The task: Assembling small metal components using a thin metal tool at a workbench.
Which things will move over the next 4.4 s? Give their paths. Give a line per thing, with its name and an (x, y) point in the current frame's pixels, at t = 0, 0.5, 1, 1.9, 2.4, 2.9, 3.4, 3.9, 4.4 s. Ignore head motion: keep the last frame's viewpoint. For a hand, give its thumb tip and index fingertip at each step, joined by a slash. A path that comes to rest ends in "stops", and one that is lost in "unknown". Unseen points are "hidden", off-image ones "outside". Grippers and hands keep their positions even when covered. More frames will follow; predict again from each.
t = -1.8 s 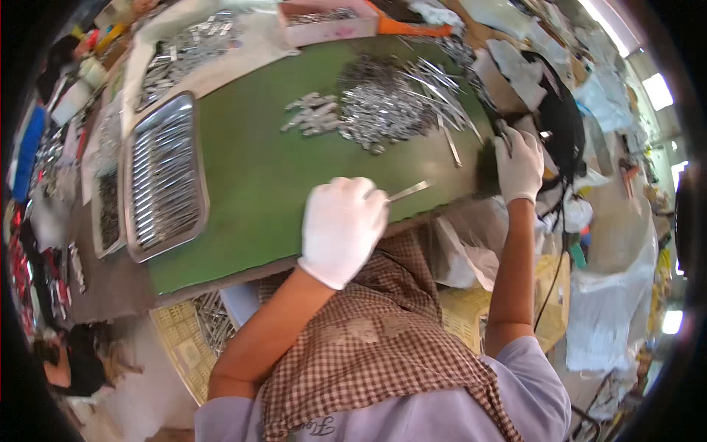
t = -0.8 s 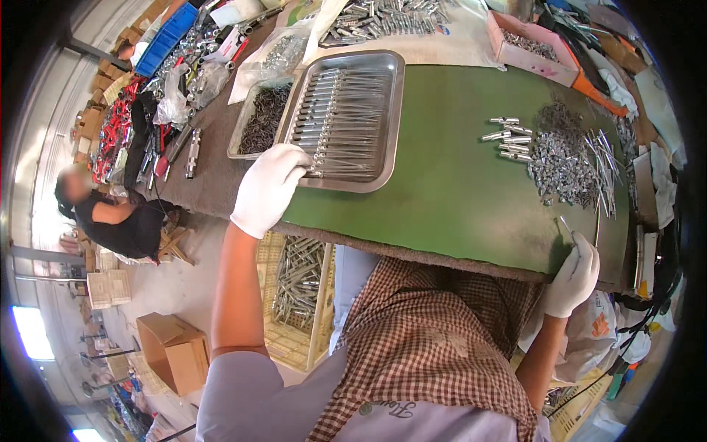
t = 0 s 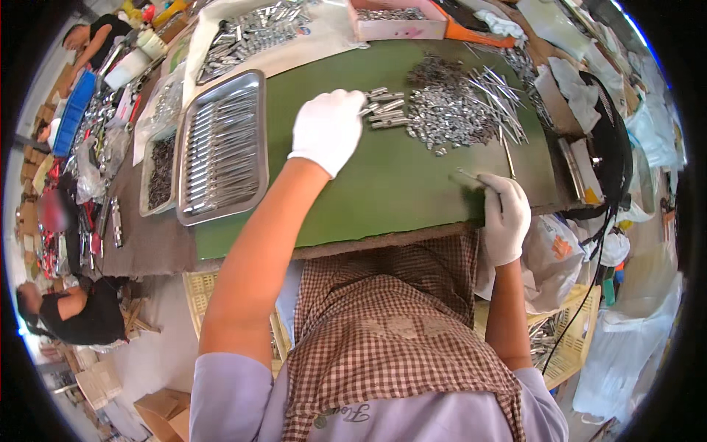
thick steel tapping bar: (571, 169) (571, 169) (571, 169) (571, 169) (571, 169) (571, 169) (571, 169) (568, 162) (464, 213)
cylindrical metal sleeve: (366, 109) (435, 198) (436, 200) (438, 201) (439, 199) (439, 200) (430, 204) (441, 199) (436, 199)
thin metal rod: (475, 177) (462, 196) (462, 194) (468, 190) (467, 190) (454, 194) (462, 193) (470, 191) (472, 187)
left hand: (352, 117)/(354, 106) (417, 208)/(426, 198) (422, 208)/(426, 198) (427, 212)/(429, 200) (428, 212)/(431, 199) (427, 212)/(431, 199) (423, 213)/(422, 206) (427, 212)/(431, 197) (425, 211)/(428, 196)
right hand: (492, 189)/(488, 178) (475, 201)/(476, 195) (472, 196)/(469, 190) (490, 149)/(491, 146) (489, 147)/(487, 144) (469, 186)/(463, 179) (443, 209)/(440, 198) (568, 169)/(578, 146) (468, 243)/(474, 193)

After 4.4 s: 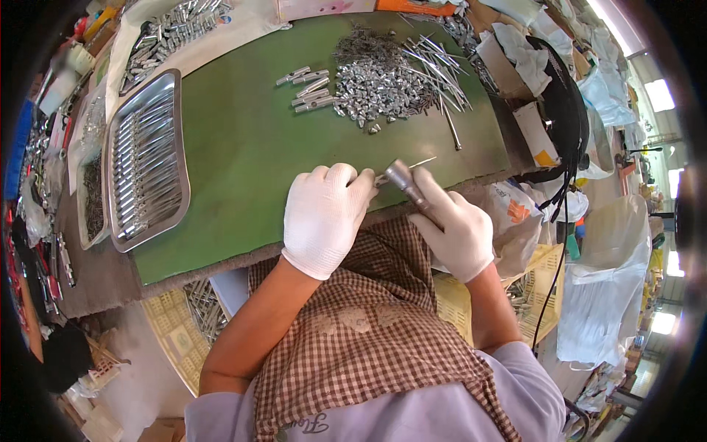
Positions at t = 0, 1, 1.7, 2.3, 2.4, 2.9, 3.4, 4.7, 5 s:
thick steel tapping bar: (412, 191) (519, 149) stops
cylindrical metal sleeve: (379, 180) (380, 194) (385, 188) (133, 231) stops
thin metal rod: (418, 164) (412, 187) (419, 185) (165, 215) (166, 215) hidden hidden hidden hidden
cylindrical metal sleeve: hidden hidden hidden hidden hidden (313, 106) (333, 139) (382, 184) (380, 184)
thin metal rod: hidden hidden hidden (454, 84) (454, 85) (457, 140) (398, 175) (412, 168) (400, 175)
left hand: (368, 194)/(370, 178) (374, 199)/(377, 189) (387, 195)/(382, 184) (127, 211)/(128, 206) (127, 214)/(130, 208) (261, 145)/(269, 130) (323, 152)/(322, 141) (369, 198)/(370, 189) (370, 198)/(370, 188)
right hand: (419, 222)/(421, 169) (467, 104)/(471, 102) (450, 81)/(461, 79) (461, 84)/(466, 81) (464, 86)/(468, 83) (465, 135)/(457, 123) (425, 179)/(423, 169) (438, 113)/(437, 110) (403, 178)/(396, 167)

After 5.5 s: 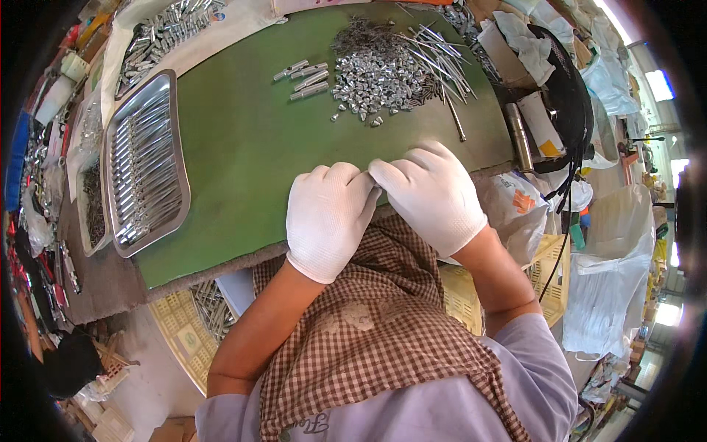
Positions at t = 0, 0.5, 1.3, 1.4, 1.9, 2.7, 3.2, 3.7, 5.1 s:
thick steel tapping bar: (519, 137) (518, 125) (510, 120) (510, 116) (526, 132) stops
cylindrical metal sleeve: (372, 183) (383, 177) (383, 178) (382, 179) (162, 186) (127, 245) hidden hidden hidden
thin metal rod: (408, 165) (413, 162) (413, 161) (411, 162) (205, 155) hidden hidden hidden hidden
cylindrical metal sleeve: (309, 92) (309, 92) (309, 92) (309, 92) (309, 92) (309, 92) (349, 129) (385, 180) (388, 179)
thin metal rod: (455, 117) (455, 117) (455, 117) (455, 117) (455, 117) (464, 158) (412, 162) (406, 173) (415, 165)
left hand: (366, 195)/(363, 188) (370, 190)/(372, 179) (374, 188)/(376, 173) (376, 187)/(377, 175) (175, 189)/(171, 181) (264, 126)/(268, 112) (338, 143)/(328, 135) (368, 190)/(372, 181) (372, 188)/(376, 178)
right hand: (389, 190)/(386, 180) (513, 135)/(525, 113) (497, 137)/(515, 121) (502, 123)/(517, 112) (475, 121)/(482, 120) (471, 146)/(473, 134) (432, 168)/(416, 156) (418, 170)/(413, 166) (426, 131)/(426, 130)

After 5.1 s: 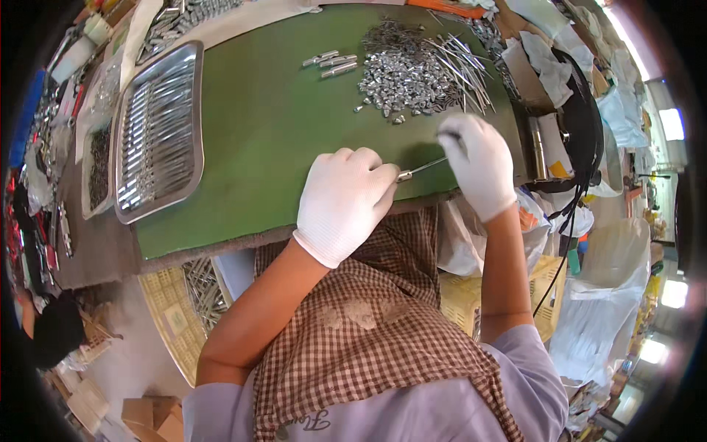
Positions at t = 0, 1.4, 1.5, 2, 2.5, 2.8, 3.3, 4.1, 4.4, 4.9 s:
cylindrical metal sleeve: (401, 176) hidden hidden (400, 171) (160, 110) (131, 175) hidden hidden hidden hidden
thin metal rod: (430, 165) hidden hidden (426, 167) (203, 90) (168, 160) hidden hidden hidden hidden
cylindrical metal sleeve: (339, 70) (339, 70) (339, 70) (339, 70) (339, 70) (339, 70) (339, 70) (392, 174) (394, 171) (398, 169)
thin metal rod: hidden hidden hidden hidden hidden hidden hidden (484, 79) (460, 153) (426, 159)
left hand: (384, 184)/(389, 174) (417, 172)/(415, 174) (415, 176)/(413, 177) (398, 183)/(396, 168) (168, 125)/(165, 120) (134, 168)/(136, 164) (302, 77)/(298, 70) (373, 182)/(374, 168) (381, 183)/(380, 170) (385, 180)/(384, 171)
right hand: (443, 135)/(443, 133) (453, 166)/(446, 139) (454, 170)/(446, 144) (454, 150)/(453, 135) (456, 156)/(455, 140) (459, 152)/(454, 138) (453, 156)/(451, 139) (484, 82)/(487, 79) (467, 153)/(467, 144) (439, 170)/(431, 146)

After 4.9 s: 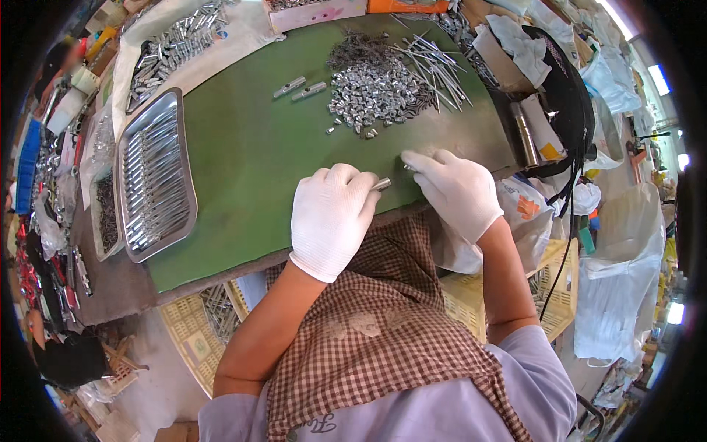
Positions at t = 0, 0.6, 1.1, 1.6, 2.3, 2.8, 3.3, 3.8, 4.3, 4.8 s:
thick steel tapping bar: (524, 134) (524, 134) (524, 134) (524, 134) (524, 134) (524, 134) (432, 184) (493, 134) (521, 132) (521, 132)
cylindrical metal sleeve: (379, 185) (383, 185) (385, 186) (382, 186) (373, 187) (381, 184) (381, 183) (382, 182) (384, 185) (139, 183)
thin metal rod: (410, 168) (403, 179) (417, 171) (415, 169) (414, 170) (413, 171) (403, 174) (413, 169) (413, 171) (169, 164)
thin metal rod: hidden hidden hidden hidden hidden hidden hidden hidden (450, 89) (444, 140)
left hand: (371, 195)/(369, 186) (372, 197)/(373, 188) (370, 198)/(372, 188) (373, 196)/(374, 188) (370, 196)/(365, 189) (372, 195)/(371, 183) (371, 195)/(371, 183) (371, 195)/(372, 183) (383, 190)/(382, 182) (150, 184)/(147, 176)
right hand: (424, 177)/(413, 155) (417, 177)/(414, 173) (431, 140)/(430, 134) (423, 119)/(420, 114) (391, 190)/(388, 181) (450, 158)/(447, 139) (436, 205)/(438, 157) (482, 153)/(502, 126) (456, 92)/(462, 90) (468, 145)/(462, 133)

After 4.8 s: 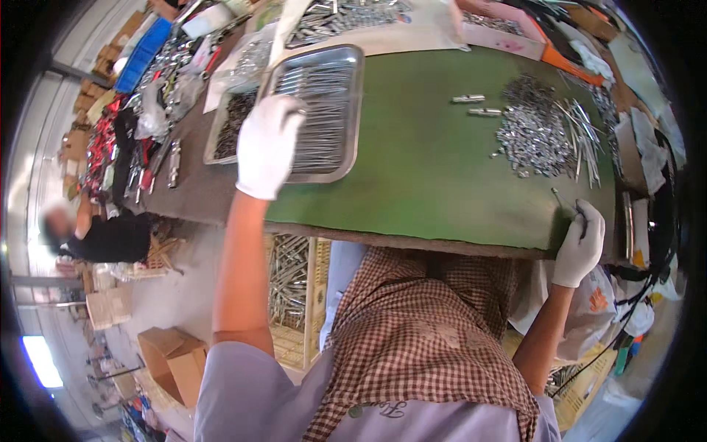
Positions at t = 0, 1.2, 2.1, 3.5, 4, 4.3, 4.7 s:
thick steel tapping bar: (627, 227) (627, 227) (627, 227) (627, 227) (627, 227) (623, 218) (546, 241)
cylindrical metal sleeve: (468, 99) (476, 107) (511, 221) (501, 222) (510, 219) stops
thin metal rod: (564, 204) (565, 200) (524, 221) hidden (536, 219) (537, 220) (523, 219)
left hand: (303, 119)/(302, 110) (469, 112)/(470, 103) (491, 223)/(497, 217) stops
right hand: (581, 218)/(581, 206) (568, 210)/(572, 204) (535, 223)/(536, 218) (512, 233)/(510, 208) (574, 226)/(584, 196) (617, 229)/(630, 209) (519, 266)/(551, 221)

